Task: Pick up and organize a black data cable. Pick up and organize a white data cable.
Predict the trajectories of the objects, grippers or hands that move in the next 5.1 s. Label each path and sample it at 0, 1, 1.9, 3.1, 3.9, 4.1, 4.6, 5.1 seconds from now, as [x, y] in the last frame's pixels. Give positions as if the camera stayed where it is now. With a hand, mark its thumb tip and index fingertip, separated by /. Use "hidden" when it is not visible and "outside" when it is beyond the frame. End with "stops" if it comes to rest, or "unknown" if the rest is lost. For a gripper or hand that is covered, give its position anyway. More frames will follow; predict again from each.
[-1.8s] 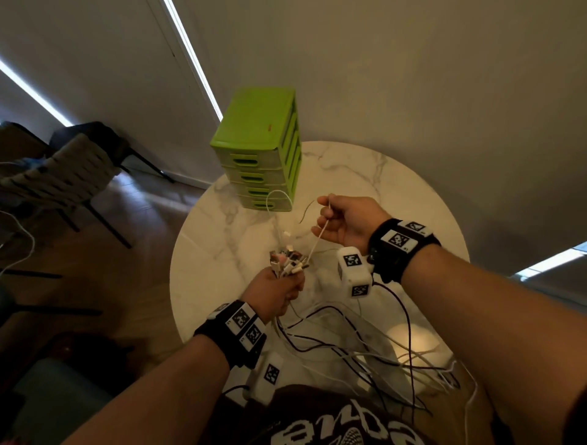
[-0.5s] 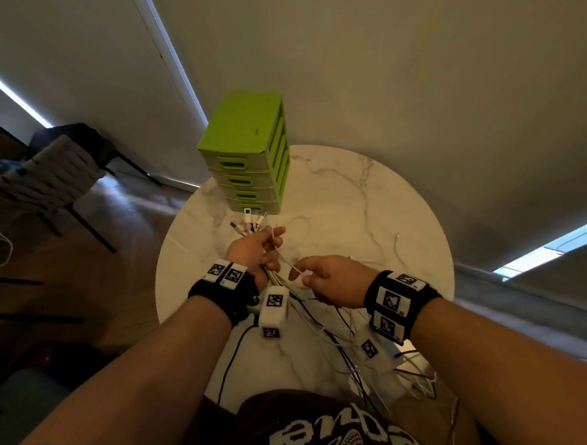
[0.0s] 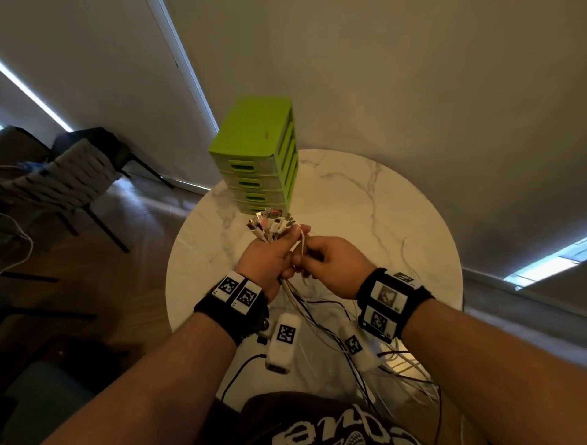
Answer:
bundle of black and white data cables: [307, 314] [311, 292] [326, 293] [397, 311] [371, 265] [366, 268] [349, 268] [328, 263]
left hand: [294, 226]/[307, 231] [257, 199]/[267, 223] [333, 179]/[313, 211] [367, 237]/[348, 261] [267, 139]/[273, 173] [250, 144]/[256, 180] [304, 153]/[289, 189] [224, 174]/[231, 207]
right hand: [296, 255]/[296, 263] [305, 268]/[315, 275] [310, 301]/[307, 248] [440, 344]/[462, 343] [427, 336]/[436, 350] [426, 320]/[438, 338] [333, 285]/[328, 243] [382, 304]/[398, 318]

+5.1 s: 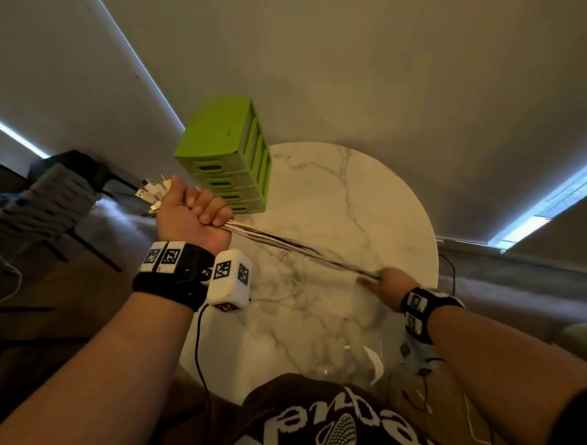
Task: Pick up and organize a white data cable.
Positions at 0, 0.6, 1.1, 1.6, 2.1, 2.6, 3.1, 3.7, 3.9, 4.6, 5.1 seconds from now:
bundle of black and white data cables: [298, 248] [256, 291] [221, 304] [208, 300] [212, 295] [232, 276] [217, 307] [214, 314] [215, 302] [230, 306] [219, 283]
thin white data cable: [289, 275] [289, 275] [289, 275] [289, 275] [289, 275] [289, 275] [289, 275] [256, 238] [246, 263] [249, 254] [232, 235]
left hand: [180, 175]/[190, 204] [245, 236]/[240, 230] [237, 239]/[228, 247] [237, 246]/[225, 242] [232, 239]/[227, 244] [184, 210]/[179, 227] [180, 239]/[162, 252] [213, 239]/[221, 252] [236, 241]/[225, 248] [213, 225]/[220, 235] [195, 200]/[200, 222]
right hand: [360, 281]/[377, 293] [190, 226]/[196, 180] [197, 211]/[188, 212] [184, 222]/[184, 210] [190, 203]/[193, 212] [267, 320]/[276, 322] [272, 279]/[278, 296] [252, 256]/[254, 255] [229, 242]/[236, 244] [280, 241]/[268, 227] [215, 236]/[220, 243]

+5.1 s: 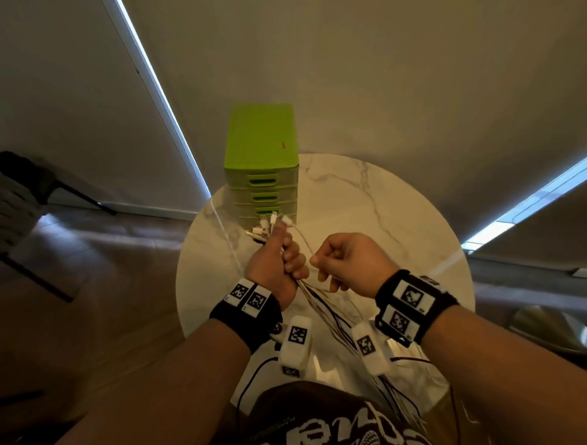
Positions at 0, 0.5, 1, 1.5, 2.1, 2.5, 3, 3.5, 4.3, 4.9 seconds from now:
bundle of black and white data cables: [326, 310] [343, 312] [379, 315] [459, 302] [431, 266] [413, 284] [469, 305] [419, 268] [401, 318] [328, 328]
thin white data cable: [312, 255] [323, 262] [408, 267] hidden hidden hidden hidden hidden hidden hidden
left hand: [281, 219]/[289, 243] [288, 216]/[302, 239] [309, 197]/[325, 223] [460, 212]/[445, 235] [377, 197]/[387, 242] [321, 183]/[339, 223] [413, 202]/[422, 236] [377, 215]/[398, 253] [358, 257]/[350, 242] [315, 258]/[325, 268]
right hand: [313, 259]/[319, 266] [323, 276]/[331, 280] [453, 277]/[455, 274] [437, 314]/[398, 261] [463, 256]/[460, 259] [450, 317]/[461, 327] [437, 300]/[410, 270] [421, 267]/[428, 281] [359, 269]/[338, 196] [295, 238]/[298, 242]

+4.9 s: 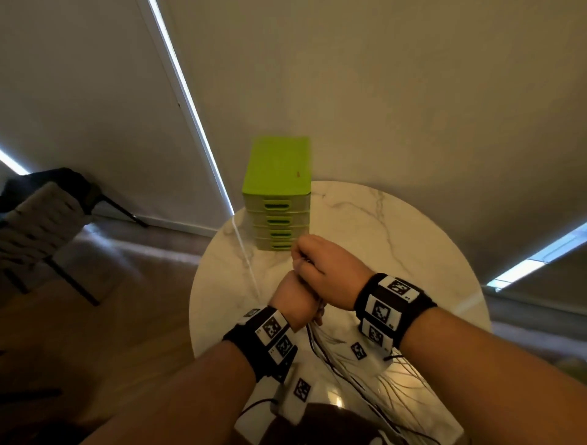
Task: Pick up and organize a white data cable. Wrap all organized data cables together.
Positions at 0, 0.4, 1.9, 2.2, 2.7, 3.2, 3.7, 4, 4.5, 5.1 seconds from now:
bundle of black and white data cables: [323, 353] [320, 340] [317, 299] [310, 285] [307, 268] [322, 262] [326, 267] [312, 208] [280, 250] [323, 258]
left hand: [318, 282]/[327, 293] [311, 278]/[320, 273] [271, 237]/[267, 260] [245, 239]/[250, 261] [249, 257]/[260, 290] [328, 267]/[326, 269] [278, 246]/[271, 249] [257, 246]/[246, 254] [282, 266]/[274, 271] [321, 285]/[307, 304]
right hand: [297, 262]/[300, 266] [284, 246]/[281, 217] [311, 307]/[305, 252] [319, 301]/[329, 314] [311, 254]/[330, 275] [320, 245]/[340, 268] [368, 325]/[379, 331] [360, 211]/[372, 228] [294, 268]/[273, 224] [335, 252]/[329, 249]

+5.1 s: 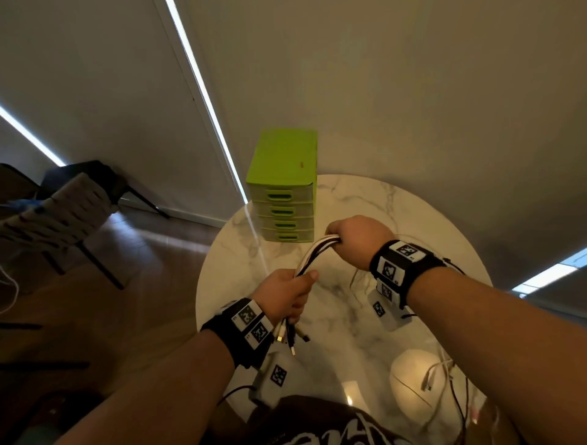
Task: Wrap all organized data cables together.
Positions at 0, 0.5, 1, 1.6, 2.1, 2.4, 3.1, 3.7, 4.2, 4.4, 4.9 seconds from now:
bundle of black and white data cables: [318, 246] [320, 260] [300, 259] [283, 272] [318, 252] [296, 230] [277, 239] [284, 246] [293, 248] [293, 251] [300, 254]
left hand: [314, 272]/[299, 289] [326, 281]/[318, 286] [303, 273]/[298, 275] [286, 258]/[284, 295] [303, 260]/[293, 281] [268, 226]/[266, 249] [289, 241]/[300, 257] [293, 242]/[293, 258] [301, 261]/[299, 270] [309, 264]/[304, 270] [311, 267]/[308, 269]
right hand: [332, 241]/[326, 239] [313, 249]/[332, 265] [305, 256]/[313, 258] [290, 274]/[300, 278] [315, 255]/[324, 257] [326, 244]/[327, 267] [284, 254]/[291, 286] [326, 292]/[317, 270] [296, 240]/[296, 227] [301, 241]/[299, 231] [306, 234]/[312, 235]

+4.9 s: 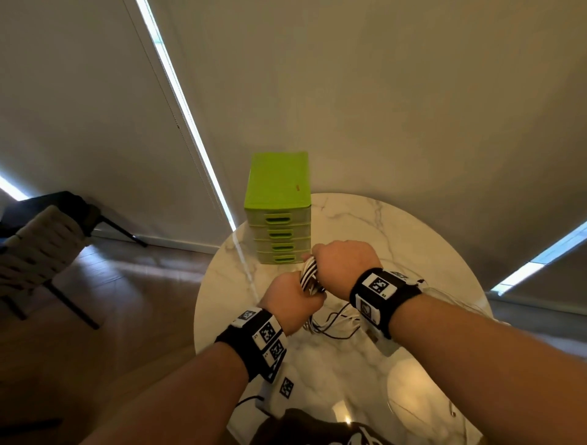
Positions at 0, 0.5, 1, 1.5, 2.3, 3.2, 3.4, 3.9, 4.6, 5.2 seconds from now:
bundle of black and white data cables: [310, 278] [301, 277] [291, 267] [289, 273] [292, 286] [291, 304] [299, 289] [314, 286] [306, 290] [312, 311]
left hand: [323, 290]/[319, 293] [315, 291]/[311, 298] [303, 256]/[311, 274] [298, 262]/[311, 272] [289, 251]/[294, 265] [295, 264]/[273, 281] [323, 305]/[295, 293] [320, 319]/[311, 299] [315, 321]/[302, 303] [312, 338]/[307, 329]
right hand: [315, 257]/[319, 257] [301, 268]/[306, 264] [300, 305]/[311, 312] [305, 298]/[306, 314] [332, 313]/[331, 320] [326, 284]/[346, 291] [317, 264]/[339, 278] [326, 302]/[323, 279] [316, 305]/[322, 294] [327, 310]/[344, 305]

